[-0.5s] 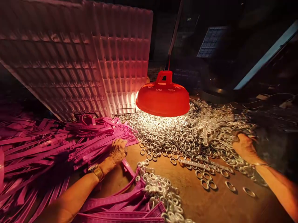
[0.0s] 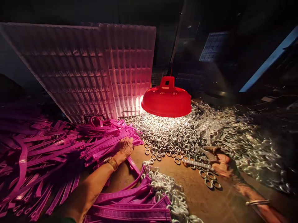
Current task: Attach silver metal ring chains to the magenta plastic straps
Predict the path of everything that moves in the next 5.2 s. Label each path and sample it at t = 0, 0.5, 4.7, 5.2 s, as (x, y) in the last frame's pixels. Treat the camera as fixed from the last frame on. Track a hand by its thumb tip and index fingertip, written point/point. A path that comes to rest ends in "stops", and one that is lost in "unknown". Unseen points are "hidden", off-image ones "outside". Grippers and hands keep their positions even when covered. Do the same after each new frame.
silver metal ring chain: hidden (159, 156) (146, 160) (147, 164)
left hand: (132, 146)/(134, 143) (105, 130)/(103, 128) unknown

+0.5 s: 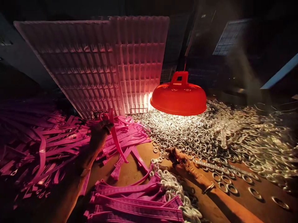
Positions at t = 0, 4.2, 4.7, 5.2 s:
magenta plastic strap: (116, 139) hidden hidden (140, 183)
silver metal ring chain: (169, 155) (155, 158) (157, 162) (159, 166)
right hand: (172, 156)/(169, 151) (158, 144)/(158, 145) unknown

